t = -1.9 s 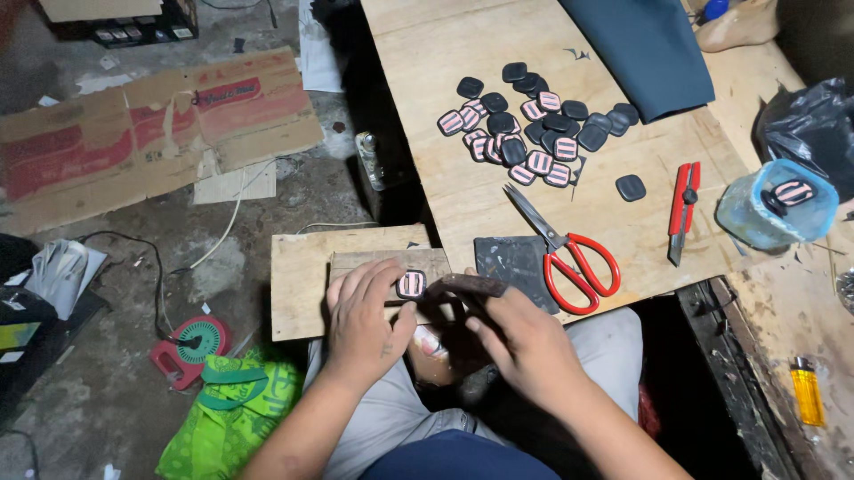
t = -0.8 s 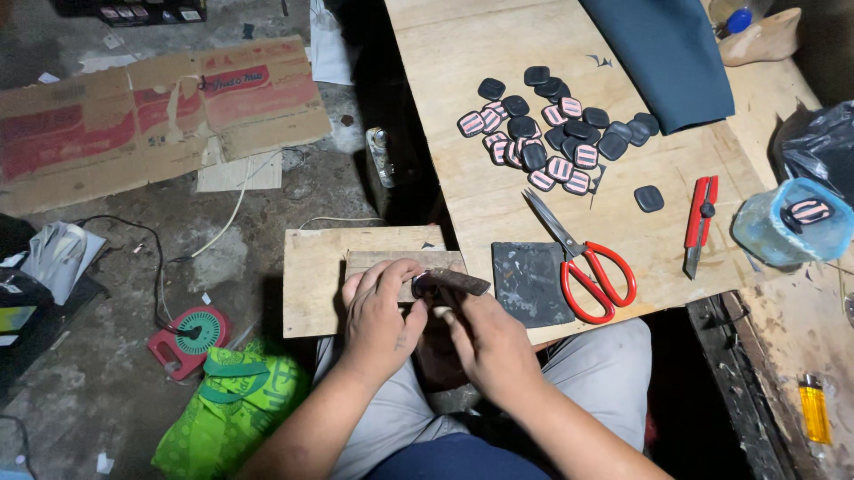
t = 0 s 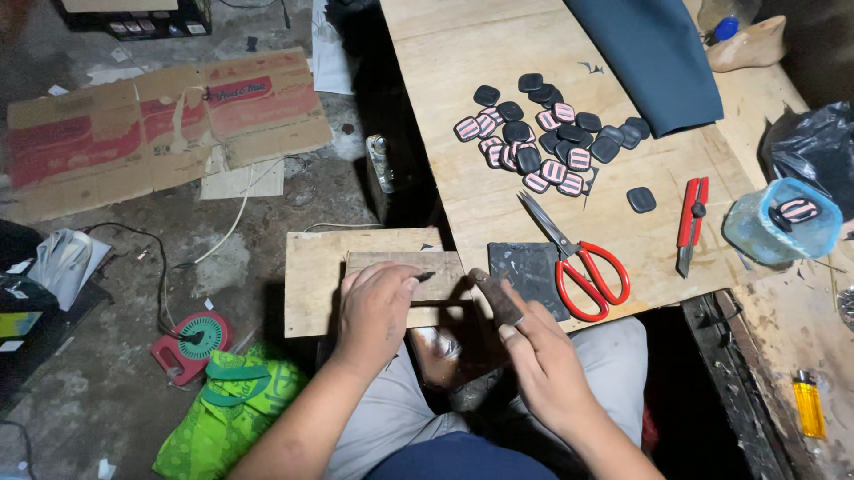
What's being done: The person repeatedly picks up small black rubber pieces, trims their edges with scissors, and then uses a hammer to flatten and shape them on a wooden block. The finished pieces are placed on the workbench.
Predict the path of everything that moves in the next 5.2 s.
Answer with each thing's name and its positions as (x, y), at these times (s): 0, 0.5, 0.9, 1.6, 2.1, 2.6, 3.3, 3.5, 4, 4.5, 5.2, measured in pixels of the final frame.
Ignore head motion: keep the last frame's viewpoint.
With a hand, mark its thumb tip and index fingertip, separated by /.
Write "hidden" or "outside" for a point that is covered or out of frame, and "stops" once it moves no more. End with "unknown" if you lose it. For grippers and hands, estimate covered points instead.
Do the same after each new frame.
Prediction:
wooden-handled hammer: (499, 301) (548, 383) (541, 390) (566, 382) (571, 379) (575, 381) (558, 393) (571, 378) (554, 383) (541, 325) (490, 277)
black rubber piece with pink stripes: (422, 277) (465, 309) (487, 317) (498, 317) (527, 334) (513, 327) (506, 325) (504, 319) (506, 328) (469, 268) (454, 267)
left hand: (413, 282)/(416, 271) (462, 315)/(465, 293) (486, 321)/(493, 308) (486, 316)/(495, 298) (508, 338)/(525, 327) (501, 329)/(515, 319) (492, 325)/(508, 308) (505, 323)/(509, 309) (508, 331)/(517, 325) (468, 280)/(467, 271) (446, 287)/(442, 257)
right hand: (508, 336)/(502, 292) (524, 382)/(523, 342) (531, 389)/(526, 347) (548, 387)/(545, 353) (552, 396)/(549, 370) (554, 394)/(554, 370) (543, 399)/(544, 368) (551, 388)/(553, 359) (537, 378)/(536, 348) (553, 344)/(559, 313) (490, 298)/(482, 262)

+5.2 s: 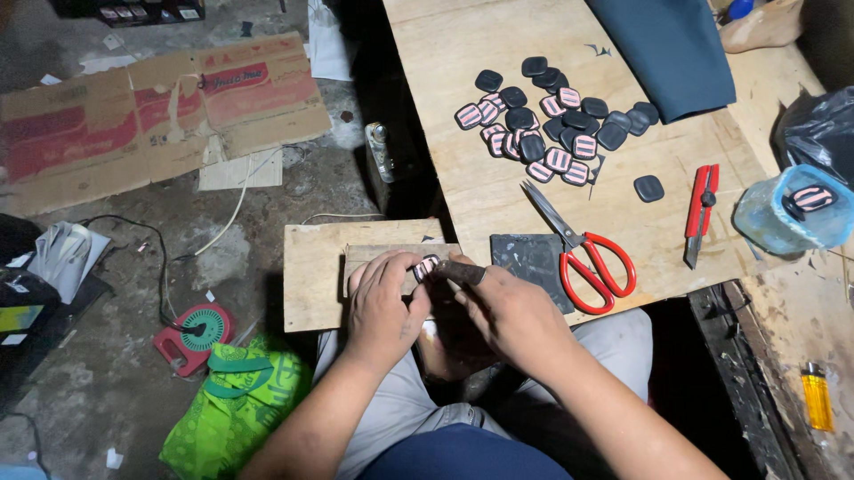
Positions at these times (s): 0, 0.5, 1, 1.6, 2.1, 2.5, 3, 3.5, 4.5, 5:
wooden-handled hammer: (462, 279) (456, 274) (465, 279) (450, 250) (442, 257) (483, 258) (574, 235) (595, 236) (594, 248) (594, 248)
black rubber piece with pink stripes: (427, 268) (423, 270) (426, 269) (422, 262) (418, 267) (436, 278) (458, 288) (595, 254) hidden hidden
left hand: (420, 288)/(415, 258) (418, 292)/(416, 262) (416, 289)/(414, 258) (421, 291)/(427, 276) (422, 288)/(423, 278) (440, 300)/(436, 289) (445, 279)/(447, 280) (496, 257)/(490, 252) (487, 239)/(473, 237) (479, 236)/(463, 234)
right hand: (461, 301)/(452, 264) (454, 298)/(446, 260) (458, 304)/(449, 271) (447, 266)/(448, 245) (440, 276)/(439, 250) (491, 284)/(492, 243) (578, 259)/(594, 230) (610, 264)/(604, 245) (618, 171)/(628, 156) (593, 151)/(598, 137)

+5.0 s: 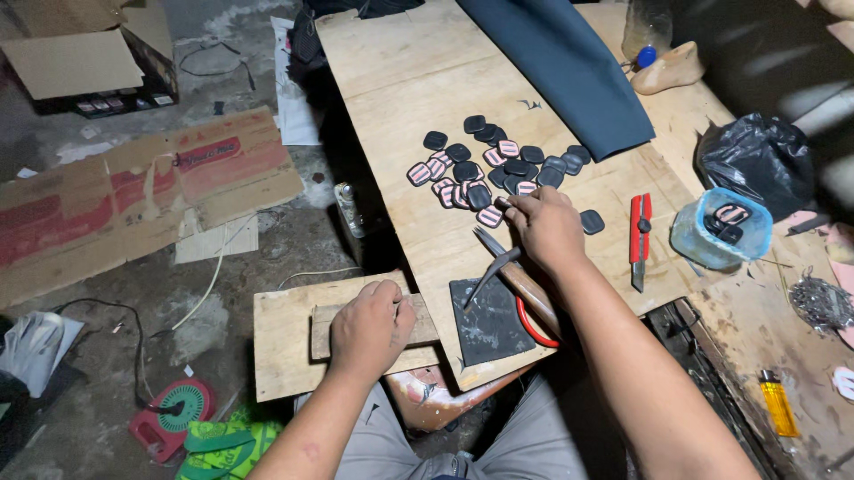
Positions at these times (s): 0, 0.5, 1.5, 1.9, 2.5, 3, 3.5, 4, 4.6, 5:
wooden-handled hammer: (522, 281) (522, 281) (522, 281) (522, 281) (530, 295) (522, 292) (585, 269) (587, 283) stops
red-handled scissors: (520, 276) (520, 276) (520, 276) (520, 276) (520, 276) (520, 276) (520, 276) (521, 287) (468, 372) (480, 399)
black rubber piece with pink stripes: (506, 204) (427, 320) (395, 322) (394, 325) (382, 325) (402, 322) (409, 323) (407, 331) (407, 321) (413, 323)
left hand: (408, 302)/(395, 301) (419, 307)/(412, 299) (436, 321)/(428, 307) (435, 326)/(430, 310) (415, 335)/(412, 311) (423, 330)/(416, 312) (417, 339)/(414, 314) (422, 343)/(417, 317) (408, 329)/(404, 311) (411, 328)/(408, 314)
right hand: (506, 212)/(510, 198) (472, 326)/(474, 310) (477, 341)/(480, 329) (475, 349)/(479, 337) (547, 318)/(558, 309) (536, 312)/(550, 298) (579, 285)/(603, 271) (529, 317)/(547, 290) (490, 418)/(478, 386) (507, 419)/(465, 412)

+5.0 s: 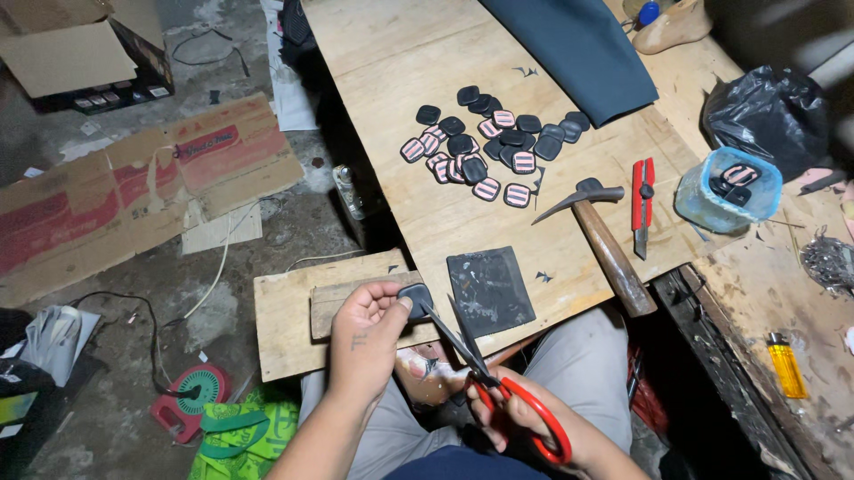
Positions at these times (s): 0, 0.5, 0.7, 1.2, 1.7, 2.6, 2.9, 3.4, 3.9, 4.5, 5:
left hand: (406, 302)/(402, 287) (409, 303)/(416, 293) (411, 301)/(420, 293) (409, 300)/(419, 292) (418, 309)/(418, 293) (404, 301)/(420, 314) (407, 300)/(419, 319) (404, 295)/(409, 307) (409, 301)/(417, 310) (413, 310)/(419, 317) (412, 311)/(418, 322)
right hand: (517, 398)/(470, 392) (520, 386)/(476, 398) (505, 390)/(482, 398) (486, 396)/(485, 398) (496, 398)/(473, 400) (511, 397)/(475, 410) (486, 410)/(484, 405) (482, 415)/(483, 404) (495, 398)/(477, 404) (480, 403)/(471, 401) (480, 406)/(475, 405)

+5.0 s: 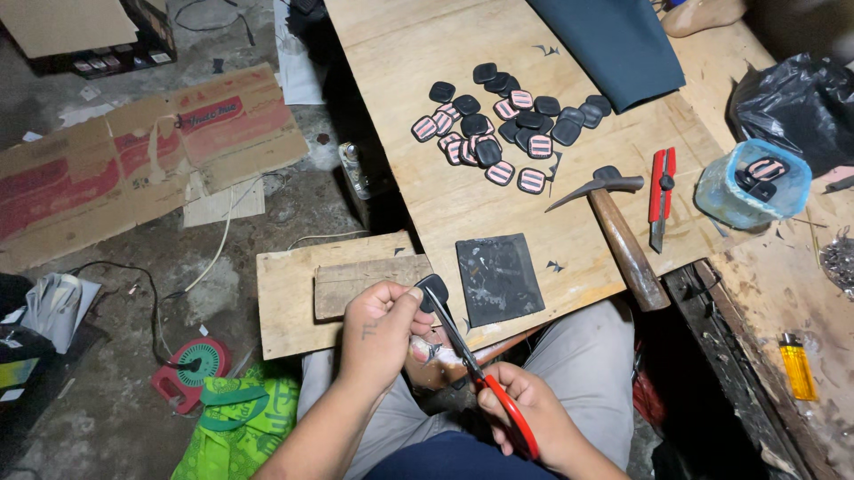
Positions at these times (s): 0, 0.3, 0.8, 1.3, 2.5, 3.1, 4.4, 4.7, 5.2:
red-handled scissors: (478, 371) (478, 370) (485, 373) (480, 374) (479, 372) (478, 366) (479, 367) (480, 369) (534, 254)
left hand: (416, 293)/(422, 304) (415, 292)/(421, 304) (414, 285)/(422, 287) (414, 288)/(424, 301) (423, 307)/(427, 290) (415, 296)/(420, 291) (420, 298)/(424, 301) (420, 303)/(423, 304) (419, 315)/(420, 298)
right hand: (481, 393)/(476, 391) (480, 393)/(478, 393) (487, 391)/(476, 393) (485, 391)/(476, 394) (473, 404)/(481, 382) (481, 391)/(485, 376) (475, 397)/(479, 381) (476, 398)/(485, 384) (536, 279)/(553, 258)

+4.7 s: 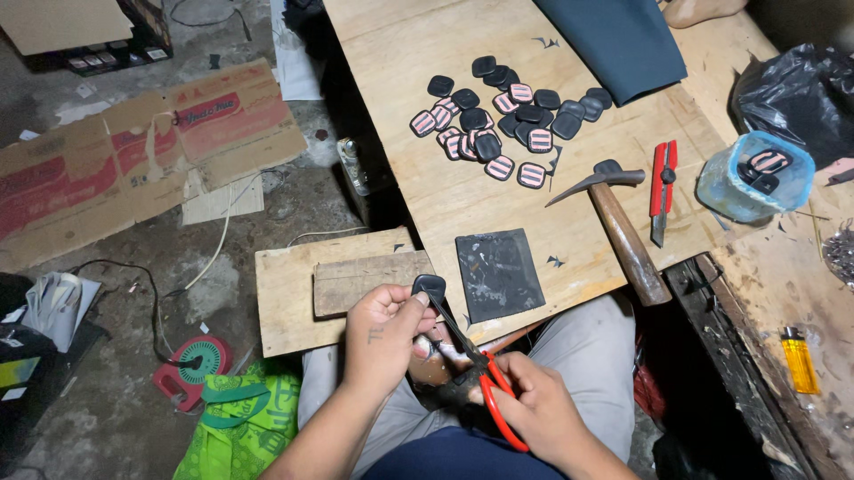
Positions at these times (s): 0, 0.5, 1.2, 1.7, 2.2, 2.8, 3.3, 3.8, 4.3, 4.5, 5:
wooden-handled hammer: (622, 228) (622, 228) (626, 243) (504, 392) (507, 406) (513, 415) (557, 360) (519, 406) (526, 411) (529, 411) (487, 326)
red-handled scissors: (483, 363) (536, 245) stops
black rubber piece with pink stripes: (428, 289) (420, 297) (424, 304) (451, 315) (470, 340) (455, 328) (475, 339) (455, 333) (469, 354) (471, 359) (387, 285)
left hand: (421, 297)/(424, 298) (420, 309)/(421, 292) (415, 306)/(419, 294) (440, 321)/(443, 307) (456, 345)/(462, 340) (443, 334)/(447, 325) (470, 364)/(464, 337) (443, 342)/(445, 329) (453, 351)/(457, 348) (454, 360)/(458, 356) (371, 302)/(373, 292)
right hand: (479, 392)/(488, 378) (539, 271)/(556, 250) (600, 276)/(625, 255) (488, 395)/(480, 358) (487, 402)/(486, 379) (487, 407)/(491, 391) (499, 358)/(502, 340) (479, 392)/(490, 369) (477, 399)/(499, 388) (484, 401)/(510, 396) (477, 338)/(496, 315)

